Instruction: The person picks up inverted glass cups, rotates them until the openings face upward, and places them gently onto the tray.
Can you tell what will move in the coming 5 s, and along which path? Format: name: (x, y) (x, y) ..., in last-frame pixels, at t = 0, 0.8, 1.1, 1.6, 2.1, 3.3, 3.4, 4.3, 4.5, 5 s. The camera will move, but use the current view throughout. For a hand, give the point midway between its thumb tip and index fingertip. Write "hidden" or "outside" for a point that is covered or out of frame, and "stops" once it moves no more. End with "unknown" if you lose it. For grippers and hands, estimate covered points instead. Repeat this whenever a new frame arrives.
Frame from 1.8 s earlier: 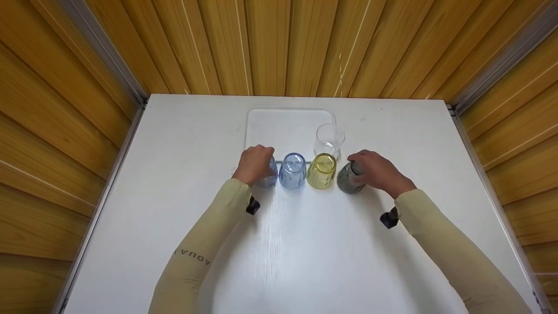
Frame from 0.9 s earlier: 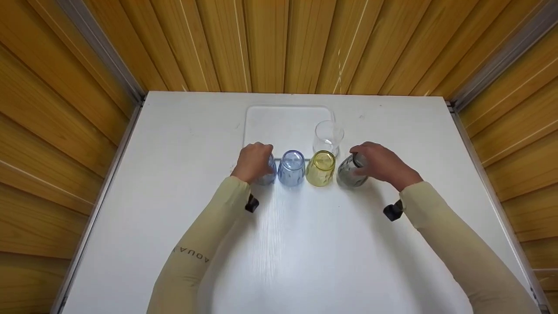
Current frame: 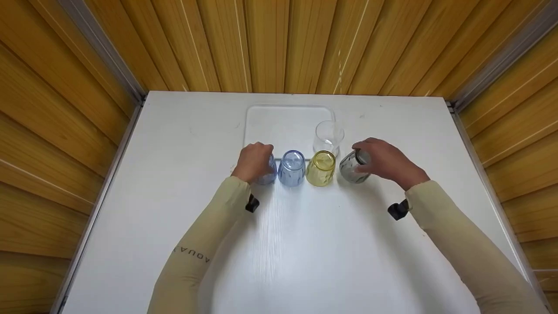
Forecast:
dark gray glass cup: (355, 167) (359, 161) (360, 159) (362, 157) (361, 155) (358, 153) (358, 153) (354, 152) stops
left hand: (276, 166) (276, 166) (276, 166) (275, 166) (275, 166) (275, 167) (275, 167) (278, 165) (281, 163) (288, 162)
right hand: (360, 163) (365, 157) (366, 156) (368, 154) (369, 151) (366, 147) (366, 147) (362, 145) stops

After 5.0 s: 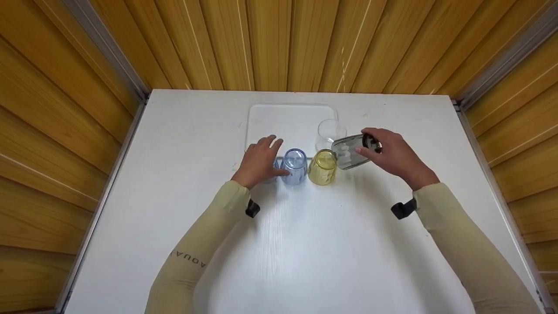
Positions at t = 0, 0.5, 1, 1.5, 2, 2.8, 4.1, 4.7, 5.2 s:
dark gray glass cup: (355, 151) (353, 150) (350, 149) (348, 150) (348, 150) (344, 150) (336, 153) (332, 154) (330, 154)
left hand: (290, 160) (295, 159) (299, 158) (301, 158) unknown
right hand: (363, 144) (362, 143) (360, 143) (358, 143) (359, 143) (357, 142) (349, 144) (346, 145) (344, 146)

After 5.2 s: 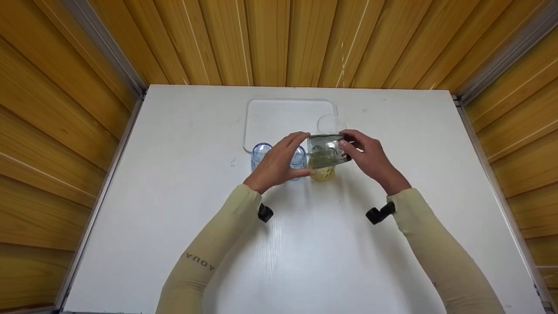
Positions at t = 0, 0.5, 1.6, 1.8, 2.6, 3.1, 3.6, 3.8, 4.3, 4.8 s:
dark gray glass cup: (330, 150) (331, 149) (328, 148) (327, 148) (316, 140) (307, 133) (296, 129) (291, 127) (285, 125) (277, 123)
left hand: (318, 156) (321, 154) (324, 149) (323, 149) (312, 143) (303, 136) (296, 131) (292, 129) (288, 127) (281, 124)
right hand: (344, 142) (346, 140) (345, 140) (343, 140) (345, 140) (334, 151) (328, 157) (327, 158) stops

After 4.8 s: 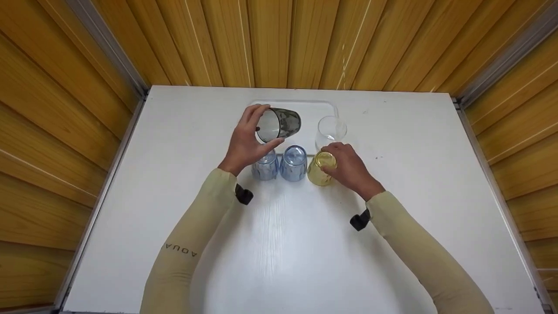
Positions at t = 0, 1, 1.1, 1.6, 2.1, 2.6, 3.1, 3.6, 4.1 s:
dark gray glass cup: (278, 125) (271, 124) (270, 124) (268, 124) (266, 126) (263, 128) stops

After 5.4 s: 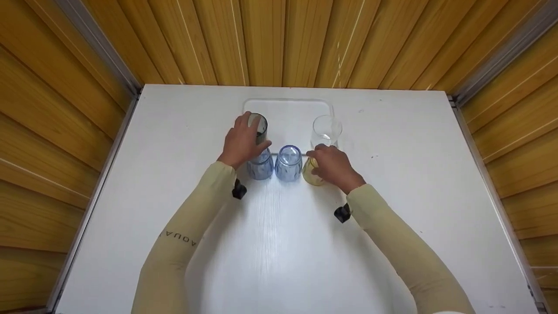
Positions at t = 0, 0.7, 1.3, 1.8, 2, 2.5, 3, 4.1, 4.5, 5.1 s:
left hand: (270, 132) (269, 141) (276, 154) (275, 158) stops

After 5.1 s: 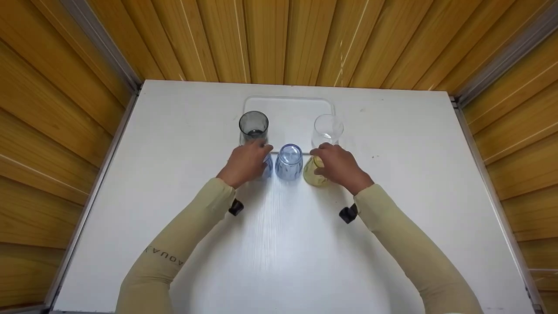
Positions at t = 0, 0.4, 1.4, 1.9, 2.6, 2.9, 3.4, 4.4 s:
yellow glass cup: (316, 169) (319, 170) (321, 168) (321, 166) (320, 161) (321, 159) stops
left hand: (272, 159) (273, 159) (285, 156) (293, 158) (298, 160) (300, 161) (304, 162) (312, 161)
right hand: (317, 167) (320, 167) (323, 164) (325, 161) (327, 156) (328, 153) (332, 149) (337, 145)

